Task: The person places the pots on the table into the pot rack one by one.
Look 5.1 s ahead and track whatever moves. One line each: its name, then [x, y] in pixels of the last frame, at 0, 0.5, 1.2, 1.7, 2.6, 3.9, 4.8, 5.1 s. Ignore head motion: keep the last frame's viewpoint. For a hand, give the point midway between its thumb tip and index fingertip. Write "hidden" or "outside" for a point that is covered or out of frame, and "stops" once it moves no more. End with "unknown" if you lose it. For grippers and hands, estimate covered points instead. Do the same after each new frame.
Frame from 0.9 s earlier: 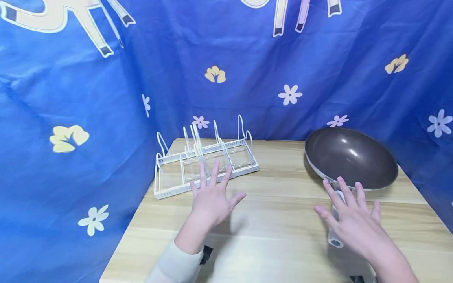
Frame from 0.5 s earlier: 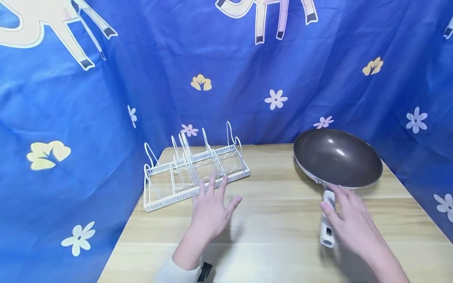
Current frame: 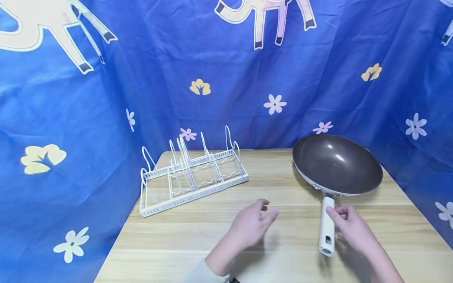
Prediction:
white wok with dark interior: [337, 167] [337, 167] [337, 167] [337, 167] [335, 167] [333, 148] [305, 141] [290, 143]
left hand: [262, 207] [316, 235] [327, 243] [325, 248] [320, 256] [307, 254] [298, 258] [292, 260]
right hand: [321, 209] [318, 211] [314, 215] [310, 210] [310, 212] [300, 205] [282, 203] [271, 206]

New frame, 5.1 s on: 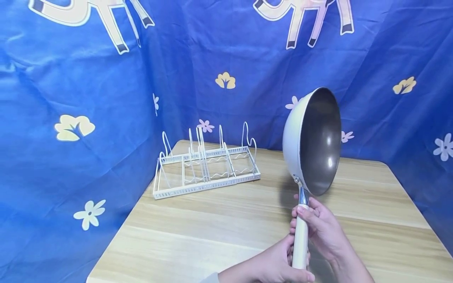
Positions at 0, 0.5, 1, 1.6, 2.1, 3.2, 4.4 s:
white wok with dark interior: [312, 144] [301, 139] [299, 134] [295, 117] [290, 116] [259, 123] [244, 134]
left hand: [301, 260] [287, 253] [282, 247] [282, 245] [281, 240] [270, 226] [267, 216]
right hand: [286, 204] [274, 201] [269, 198] [265, 193] [261, 191] [245, 188] [240, 184]

